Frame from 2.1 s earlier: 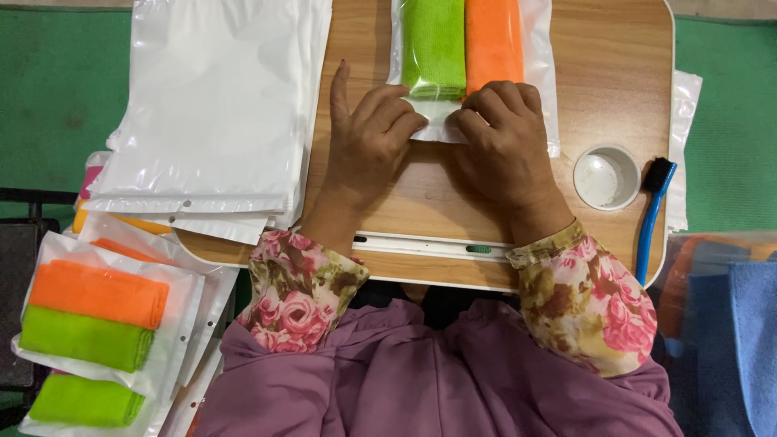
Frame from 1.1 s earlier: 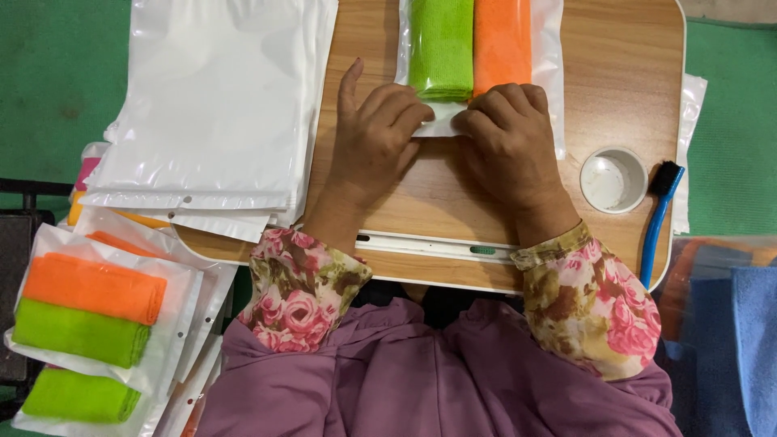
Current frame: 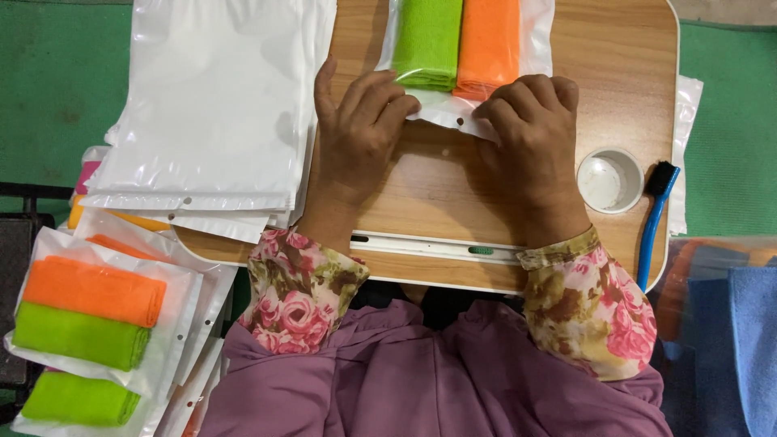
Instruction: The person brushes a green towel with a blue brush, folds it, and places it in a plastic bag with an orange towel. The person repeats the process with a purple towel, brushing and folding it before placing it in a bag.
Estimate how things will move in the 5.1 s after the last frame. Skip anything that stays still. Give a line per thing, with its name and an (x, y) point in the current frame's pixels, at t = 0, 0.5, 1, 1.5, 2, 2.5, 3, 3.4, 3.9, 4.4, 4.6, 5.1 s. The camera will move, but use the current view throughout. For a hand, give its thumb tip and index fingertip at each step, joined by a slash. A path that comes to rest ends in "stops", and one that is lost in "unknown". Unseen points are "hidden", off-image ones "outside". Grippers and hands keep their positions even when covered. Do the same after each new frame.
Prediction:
plastic bag with green and orange towels: (463, 51) (459, 54) (454, 53) (452, 62) (453, 64) (452, 64) (456, 69) (465, 67) (470, 73) (479, 71) (481, 71) (489, 73)
left hand: (411, 106)/(415, 108) (436, 109)/(439, 119) (445, 126)/(452, 118) (436, 111)/(445, 123) (456, 117)/(458, 143) (454, 120)/(455, 149) (464, 126)/(462, 155) (450, 115)/(454, 140) (463, 133)/(469, 145) (439, 136)/(457, 143) (442, 129)/(458, 142) (464, 138)/(472, 149)
right hand: (487, 104)/(487, 117) (484, 109)/(480, 133) (486, 115)/(483, 137) (522, 157)/(509, 152) (507, 155)/(504, 147) (524, 157)/(519, 162) (509, 149)/(501, 161) (526, 154)/(518, 150) (483, 152)/(487, 151) (496, 147)/(503, 145) (499, 148)/(503, 146) (487, 145)/(491, 154)

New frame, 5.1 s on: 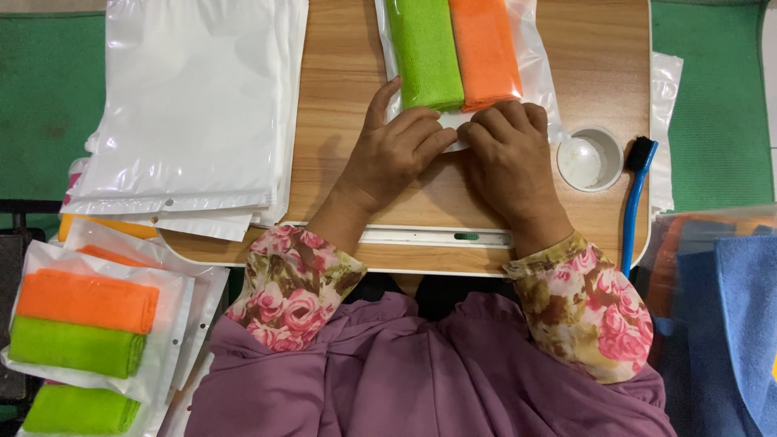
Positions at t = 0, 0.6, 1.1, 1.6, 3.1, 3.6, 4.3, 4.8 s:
plastic bag with green and orange towels: (460, 58) (468, 54) (471, 56) (473, 49) (201, 232) outside (8, 373) outside
left hand: (441, 125)/(449, 135) (427, 118)/(433, 135) (440, 125)/(444, 137) (450, 137)/(444, 142) (203, 256)/(114, 216) (41, 402)/outside (55, 395)/(13, 393) (113, 386)/(71, 365)
right hand: (464, 131)/(468, 140) (481, 135)/(472, 122) (463, 134)/(463, 135) (462, 140)/(457, 143) (425, 188)/(412, 124) (140, 319)/(104, 299) (162, 310)/(147, 296) (221, 391)/(244, 391)

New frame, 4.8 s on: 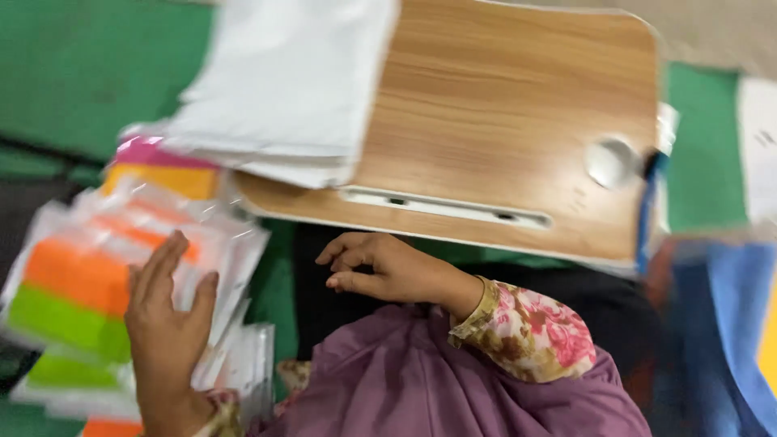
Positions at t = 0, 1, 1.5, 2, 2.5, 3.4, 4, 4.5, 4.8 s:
left hand: (209, 277)/(185, 245) outside (775, 340)/outside outside outside/(769, 228) outside outside outside outside
right hand: (331, 281)/(341, 293) outside outside outside (762, 415)/(776, 374) outside outside outside outside

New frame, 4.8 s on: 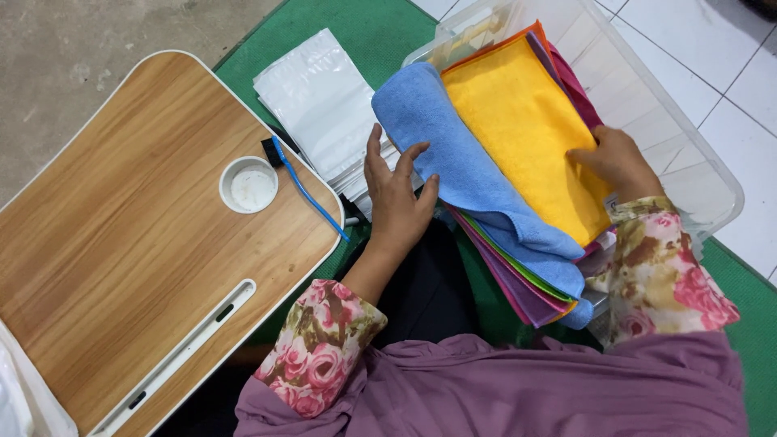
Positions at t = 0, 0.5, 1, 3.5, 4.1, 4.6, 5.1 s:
blue brush: (303, 191) (303, 191) (303, 191) (303, 191) (303, 191) (316, 176) (196, 254)
purple towel: (561, 83) (561, 83) (526, 136) hidden (101, 236) (101, 241) (107, 247)
yellow towel: (528, 134) (482, 178) (480, 186) hidden (435, 190) stops
left hand: (433, 176)/(428, 148) (448, 175)/(394, 122) (430, 182)/(425, 134) unknown
right hand: (570, 153)/(586, 152) (449, 245)/(438, 237) (534, 141)/(517, 134) unknown

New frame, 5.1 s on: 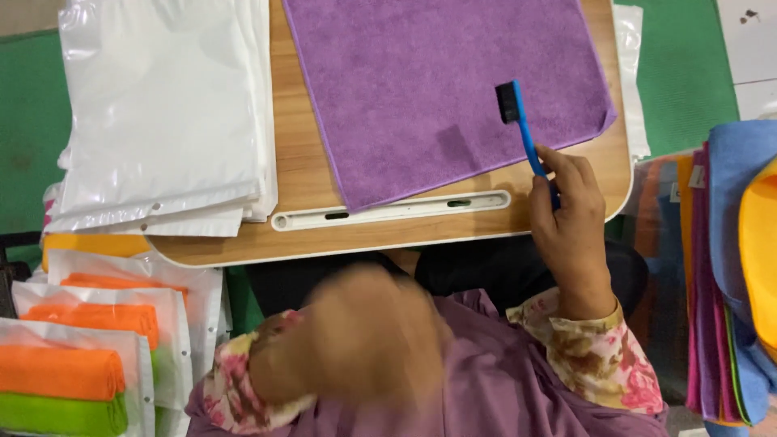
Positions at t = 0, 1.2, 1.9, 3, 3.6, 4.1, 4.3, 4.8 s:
blue brush: (529, 143) (532, 164) (581, 155) (411, 174) (621, 105) (625, 85) (660, 109) (399, 195)
purple towel: (443, 70) (443, 70) (443, 70) (443, 70) (443, 70) (445, 63) (443, 85) (440, 96)
left hand: (411, 302)/(400, 284) (358, 188)/(348, 143) (357, 189)/(347, 142) (359, 192)/(341, 141) (384, 220)/(369, 189) (369, 208)/(361, 205) (379, 239)/(367, 238) (386, 208)/(344, 139)
right hand: (542, 180)/(537, 149) (554, 206)/(546, 184) (589, 196)/(584, 164) (459, 200)/(436, 176) (614, 125)/(647, 100) (631, 124)/(656, 88) (661, 153)/(682, 120) (452, 225)/(430, 203)

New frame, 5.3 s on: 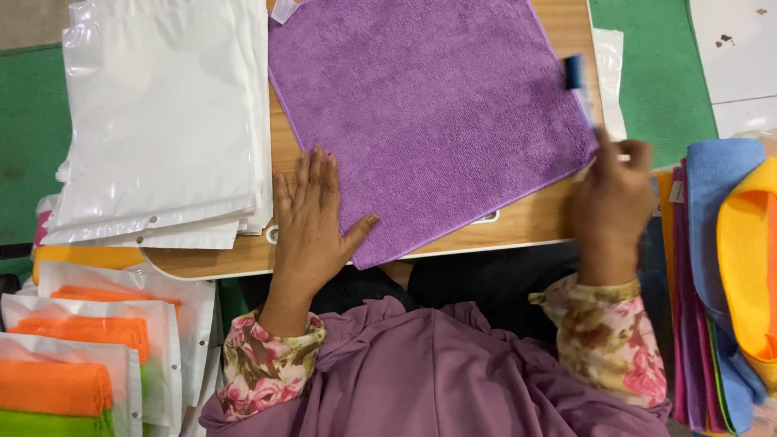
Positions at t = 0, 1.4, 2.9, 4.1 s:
blue brush: (588, 115) (576, 89) (494, 13) (566, 36)
left hand: (378, 216)/(332, 153) (374, 215)/(329, 158) (379, 179)/(337, 130) (385, 286)/(384, 238)
right hand: (590, 163)/(588, 134) (577, 129)/(573, 99) (518, 66)/(502, 33) (599, 107)/(605, 102)

